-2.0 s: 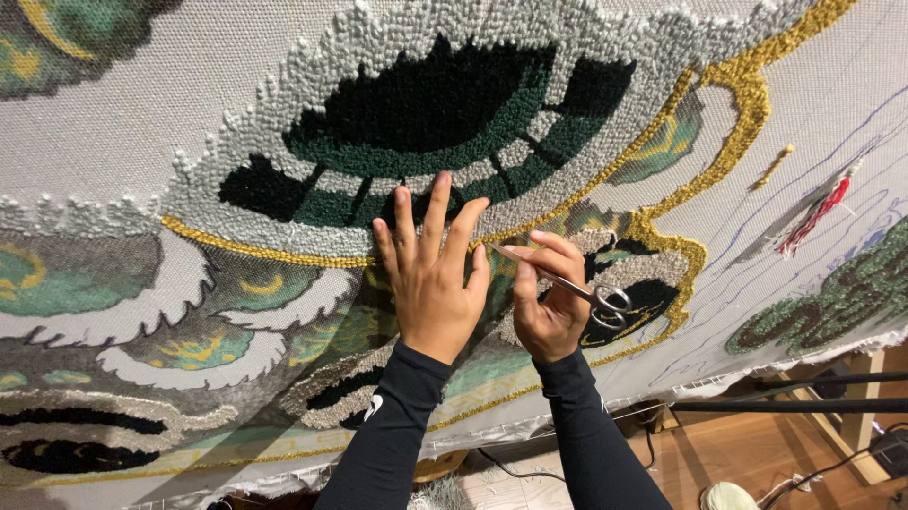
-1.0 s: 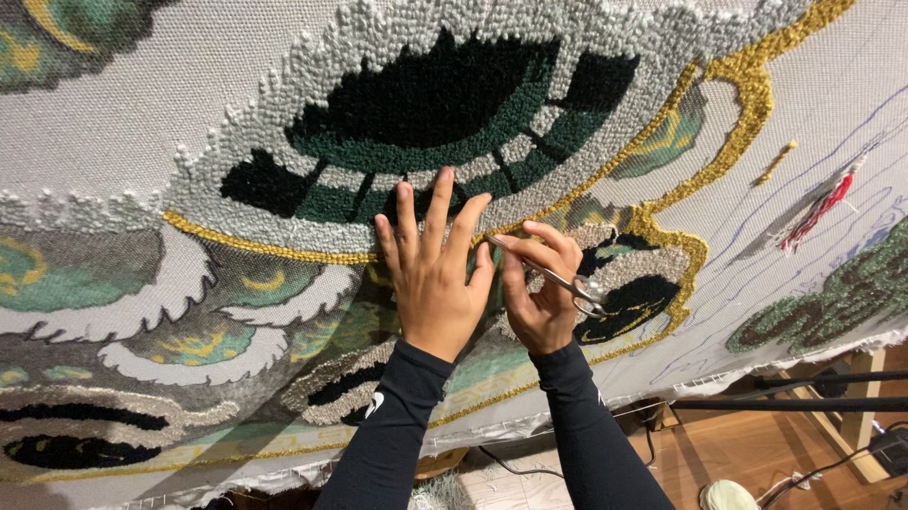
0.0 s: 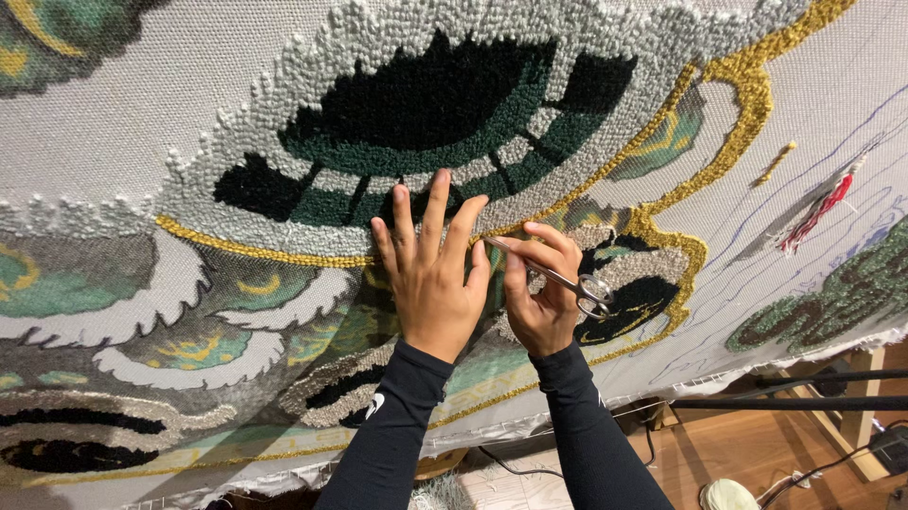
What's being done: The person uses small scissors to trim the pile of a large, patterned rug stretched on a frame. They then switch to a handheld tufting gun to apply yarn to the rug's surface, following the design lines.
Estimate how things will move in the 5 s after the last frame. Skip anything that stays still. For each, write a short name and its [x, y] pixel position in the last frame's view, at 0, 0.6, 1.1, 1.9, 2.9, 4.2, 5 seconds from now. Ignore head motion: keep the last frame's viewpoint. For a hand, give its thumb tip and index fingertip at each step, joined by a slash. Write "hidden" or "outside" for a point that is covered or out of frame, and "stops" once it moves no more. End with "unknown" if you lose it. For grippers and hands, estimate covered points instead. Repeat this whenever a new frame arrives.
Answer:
small silver scissors: [566, 283] [574, 288] [580, 288] [612, 293] [586, 296] [566, 280] [560, 277]
left hand: [478, 244]/[479, 199] [479, 244]/[480, 200] [481, 249]/[481, 198] [506, 250]/[483, 211] [476, 244]/[486, 204] [473, 237]/[486, 198] [473, 248]/[483, 200]
right hand: [511, 254]/[511, 242] [518, 256]/[516, 246] [524, 260]/[523, 248] [567, 268]/[567, 259] [531, 273]/[535, 256] [510, 258]/[511, 242] [504, 254]/[509, 240]

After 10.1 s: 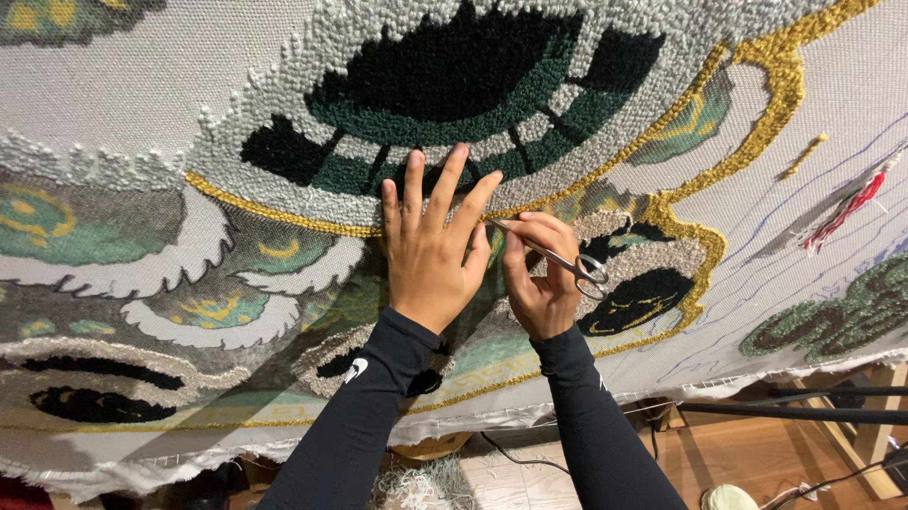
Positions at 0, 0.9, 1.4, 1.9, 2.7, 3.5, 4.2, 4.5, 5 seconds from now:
small silver scissors: [563, 264] [566, 265] [576, 267] [581, 269] [577, 267] [572, 271] stops

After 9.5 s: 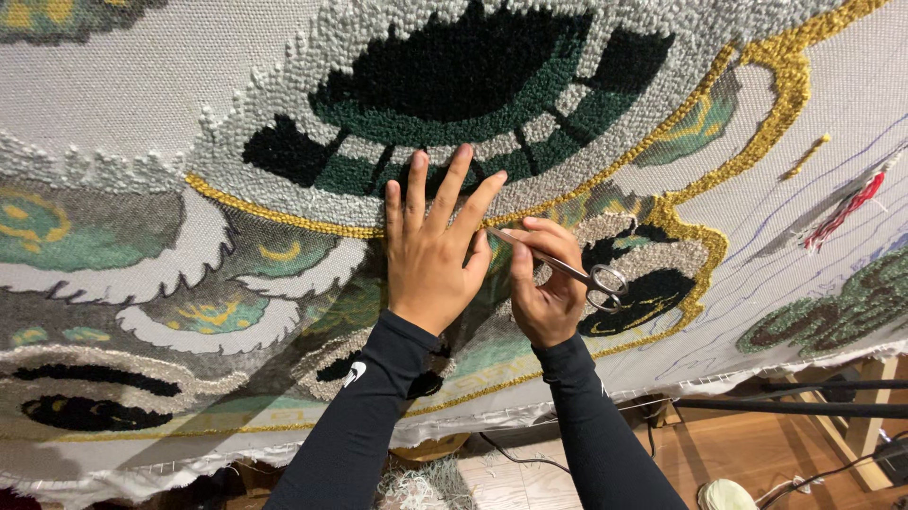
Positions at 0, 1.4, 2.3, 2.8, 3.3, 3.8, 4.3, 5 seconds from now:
small silver scissors: [575, 273] [552, 277] [561, 278] [569, 277] [571, 273] [557, 270] stops

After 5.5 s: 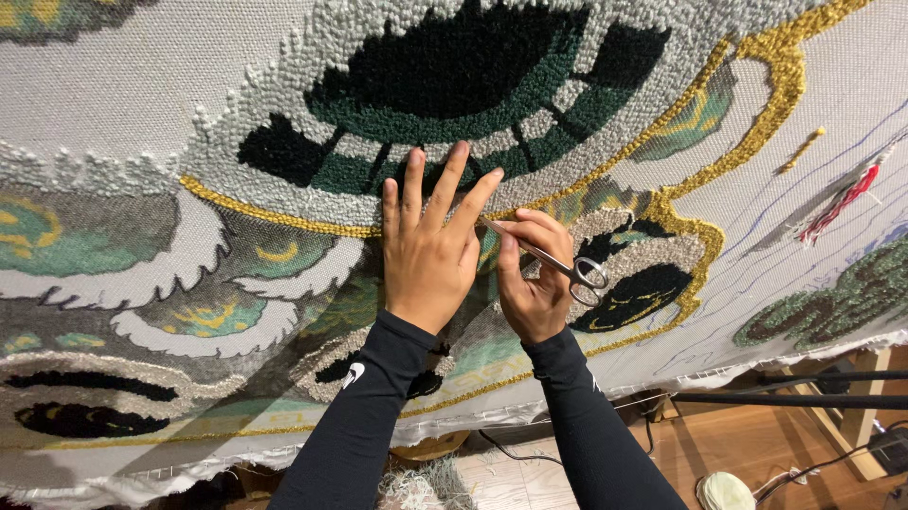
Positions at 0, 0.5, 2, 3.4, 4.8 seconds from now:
small silver scissors: [560, 266] [565, 270] [574, 272] [578, 266] [582, 268]
left hand: [463, 228]/[497, 173] [464, 228]/[497, 175] [482, 224]/[496, 175] [483, 234]/[488, 184] [481, 245]/[486, 189]
right hand: [505, 238]/[505, 225] [511, 240]/[512, 229] [519, 240]/[521, 225] [519, 237]/[519, 226] [526, 239]/[524, 229]

